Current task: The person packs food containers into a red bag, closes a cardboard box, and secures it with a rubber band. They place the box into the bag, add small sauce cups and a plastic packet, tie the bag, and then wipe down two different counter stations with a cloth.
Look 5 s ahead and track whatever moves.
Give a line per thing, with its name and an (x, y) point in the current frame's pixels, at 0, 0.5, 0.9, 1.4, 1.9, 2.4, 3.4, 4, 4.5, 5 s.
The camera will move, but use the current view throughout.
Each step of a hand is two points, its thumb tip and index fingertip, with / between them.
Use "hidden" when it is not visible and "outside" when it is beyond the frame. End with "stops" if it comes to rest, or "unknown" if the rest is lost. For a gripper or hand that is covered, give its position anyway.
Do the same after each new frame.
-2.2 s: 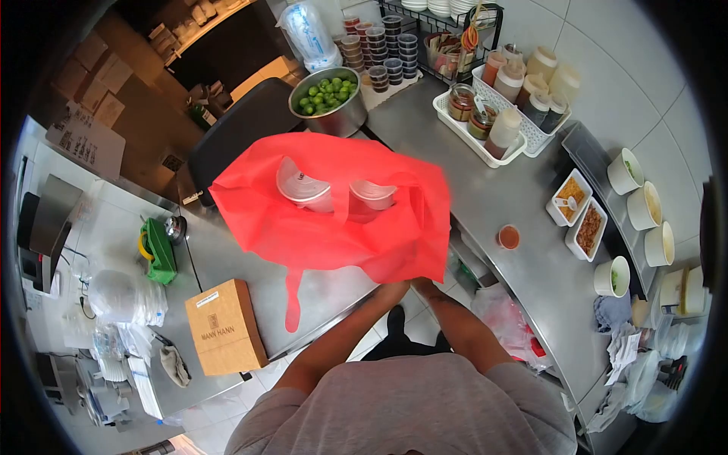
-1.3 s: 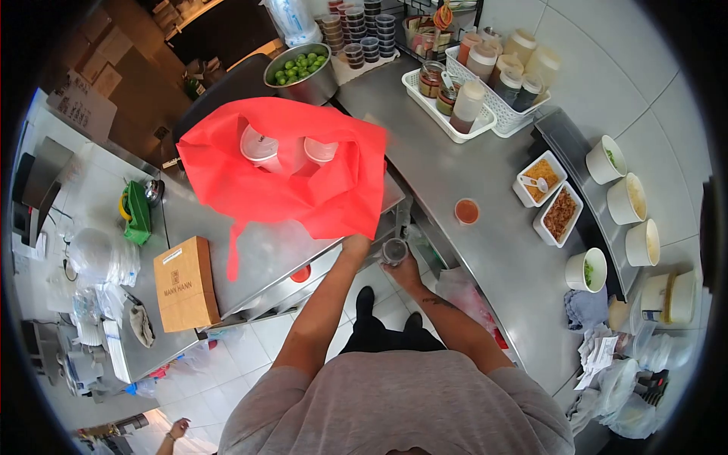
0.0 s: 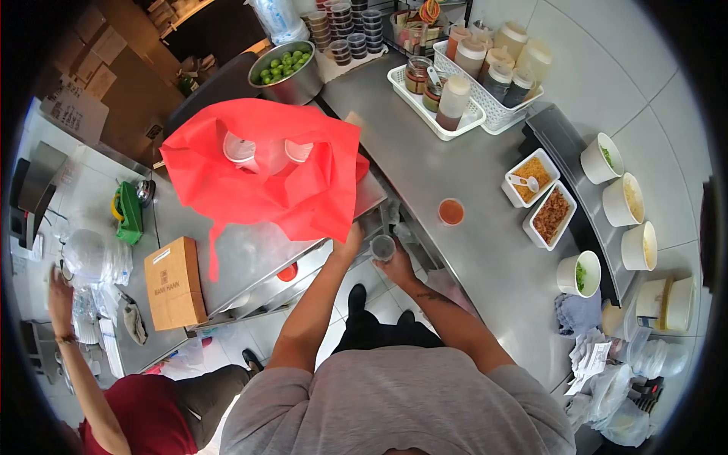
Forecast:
small cup of red sauce: (452, 212) (452, 212) (452, 212) (452, 212) (452, 212) (453, 207) (459, 224) (481, 239) (478, 230) (473, 216)
clear sauce cup lid: hidden (345, 275) (338, 273) (395, 234) (447, 193) (434, 195) (456, 219) (433, 190) (478, 227) (475, 215)
stack of clear plastic lids: (382, 247) (366, 233) hidden hidden hidden hidden hidden hidden hidden hidden
left hand: (357, 221)/(356, 215) (343, 284)/(345, 274) (337, 287)/(334, 279) (380, 254)/(386, 244) (436, 206)/(441, 201) (425, 209)/(437, 185) (452, 228)/(456, 196) (435, 208)/(438, 174) (475, 237)/(489, 207) (347, 4)/outside
right hand: (375, 258)/(383, 241) (354, 244)/(366, 221) (346, 233)/(359, 218) (355, 236)/(360, 224) (391, 270)/(400, 255) (457, 218)/(452, 197) (460, 265)/(467, 195) (472, 256)/(488, 231) (467, 236)/(480, 217) (484, 236)/(495, 210)

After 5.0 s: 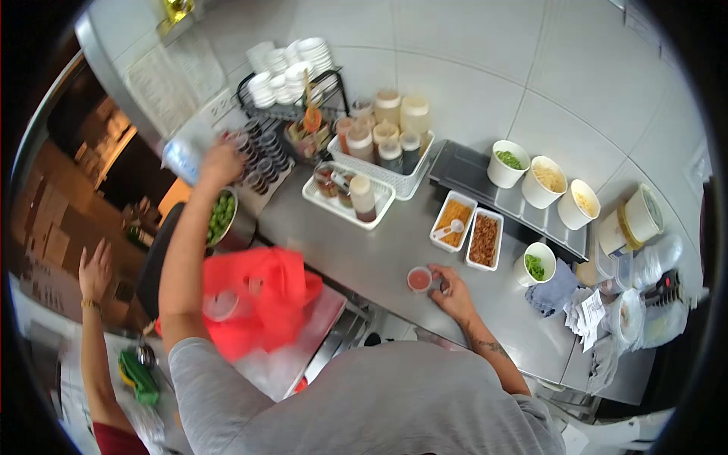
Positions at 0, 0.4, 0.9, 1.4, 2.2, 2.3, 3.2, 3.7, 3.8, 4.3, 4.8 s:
small cup of red sauce: (420, 279) (420, 279) (420, 279) (420, 279) (420, 279) (420, 279) (435, 287) (446, 294) (443, 294) (429, 298) (416, 300)
clear sauce cup lid: (420, 278) (420, 278) (420, 278) (420, 278) (420, 278) (420, 278) (436, 286) (448, 292) hidden hidden hidden
small clear plastic bag: hidden hidden hidden (391, 147) (454, 295) (456, 285) (451, 318) (459, 308) (460, 312) (438, 305) (425, 300)
left hand: (244, 155)/(237, 147) (181, 145)/(182, 135) (138, 120)/(133, 117) (321, 49)/(333, 47) (435, 260)/(450, 227) (436, 282)/(454, 244) (432, 298)/(442, 284) (447, 300)/(454, 276) (454, 310)/(466, 292) (425, 311)/(431, 301) (416, 302)/(422, 298)
right hand: (434, 292)/(433, 268) (448, 280)/(447, 274) (462, 277)/(463, 271) (439, 242)/(485, 193) (471, 326)/(471, 318) (476, 299)/(479, 290) (472, 308)/(468, 302) (472, 294)/(467, 288) (466, 291)/(458, 289) (445, 280)/(438, 286) (442, 277)/(434, 276)

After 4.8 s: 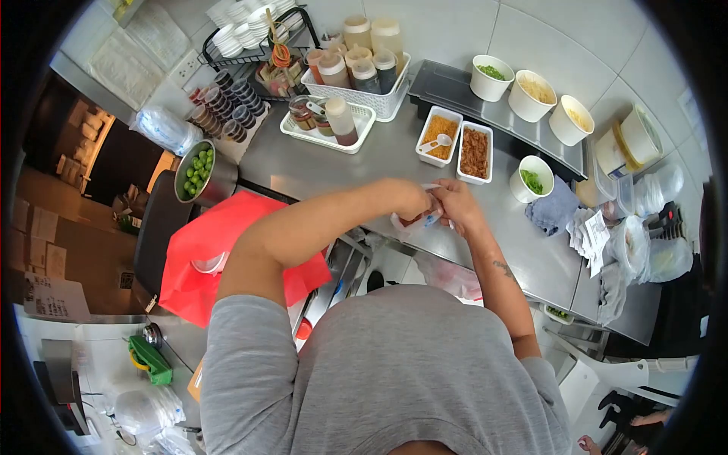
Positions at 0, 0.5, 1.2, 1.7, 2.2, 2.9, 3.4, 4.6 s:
small clear plastic bag: (419, 216) (415, 210) (416, 210) (416, 212) (415, 213) (420, 213) (453, 220) (440, 206)
small lidded cup of dark sauce: hidden hidden hidden (213, 95) (212, 90) (243, 72) (448, 200) (434, 203)
left hand: (409, 218)/(415, 215) (332, 122)/(336, 115) (239, 101)/(222, 98) (250, 111)/(233, 110) (222, 88)/(205, 89) (250, 68)/(235, 76) (451, 210)/(441, 195) (431, 221)/(442, 204)
right hand: (434, 189)/(424, 190) (435, 193)/(434, 192) (443, 197)/(443, 198) (442, 200)/(442, 204) (442, 201)/(442, 205) (445, 206)/(445, 196) (458, 200)/(450, 202) (449, 199)/(445, 196)

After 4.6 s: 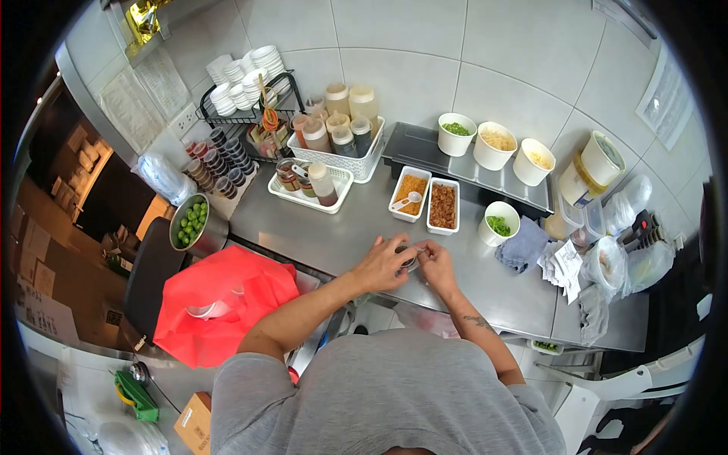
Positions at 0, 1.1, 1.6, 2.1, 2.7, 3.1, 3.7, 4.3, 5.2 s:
small clear plastic bag: (412, 257) (404, 264) (397, 261) (387, 262) (387, 257) (387, 251) (384, 243) stops
small lidded cup of dark sauce: (406, 255) (398, 263) (398, 259) (390, 262) (392, 259) (394, 257) (389, 253) (388, 243) (394, 246)
left hand: (404, 270)/(412, 255) (387, 277)/(401, 270) (378, 269)/(387, 261) (368, 269)/(382, 258) (375, 270)/(386, 264) (361, 266)/(369, 260) (350, 243)/(357, 241) (260, 141)/(261, 138) (257, 140)/(256, 132)
right hand: (419, 250)/(416, 248) (411, 251)/(414, 254) (411, 250)/(415, 256) (400, 244)/(406, 250) (392, 239)/(397, 246) (405, 229)/(410, 236) (409, 218)/(413, 224) (407, 232)/(412, 221) (404, 224)/(407, 228)

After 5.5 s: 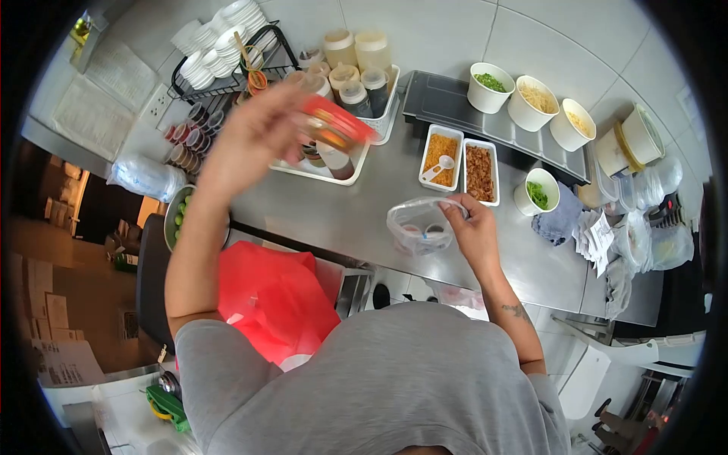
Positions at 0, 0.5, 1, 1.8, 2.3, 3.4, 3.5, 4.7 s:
small cup of red sauce: (409, 234) (406, 243) (403, 244) (397, 246) (392, 245) (399, 248) (400, 248) hidden
small clear plastic bag: (422, 226) (425, 230) (427, 239) (412, 228) (404, 227) (414, 230) (413, 229) (440, 235)
red sauce packet: (336, 123) hidden hidden (413, 221) (409, 219) (416, 223) (416, 222) hidden
left hand: (300, 118)/(313, 107) (422, 193)/(444, 184) (420, 228)/(430, 215) (171, 200)/(170, 196) (182, 215)/(173, 202) (187, 226)/(177, 213) (183, 221)/(175, 209) (449, 237)/(442, 221)
right hand: (447, 205)/(445, 203) (449, 198)/(441, 207) (439, 195)/(427, 200) (435, 208)/(431, 202) (423, 214)/(423, 204) (444, 229)/(443, 217) (446, 230)/(445, 218) (467, 204)/(463, 203)

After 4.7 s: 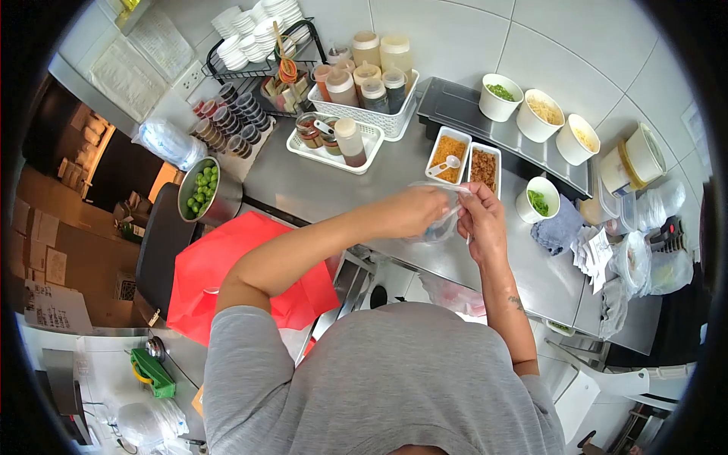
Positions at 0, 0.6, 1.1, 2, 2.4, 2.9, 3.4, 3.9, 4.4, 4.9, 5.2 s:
small clear plastic bag: (438, 218) (462, 214) (432, 227) (419, 204) (411, 236) (436, 227) (429, 221) (429, 240) stops
left hand: (446, 221)/(442, 207) (458, 218)/(455, 213) (446, 174)/(434, 176) (445, 243)/(460, 223) (425, 226)/(420, 232) (447, 252)/(449, 259) (439, 235)/(433, 234) (426, 217)/(420, 228) (422, 218)/(421, 216) (420, 220)/(420, 220) (421, 231)/(422, 221)
right hand: (465, 191)/(462, 191) (427, 240)/(444, 214) (421, 237)/(421, 221) (418, 229)/(421, 209) (419, 226)/(424, 210) (443, 234)/(437, 241) (448, 233)/(447, 226) (440, 237)/(433, 228) (431, 236)/(427, 228) (431, 228)/(431, 219) (426, 225)/(429, 223)

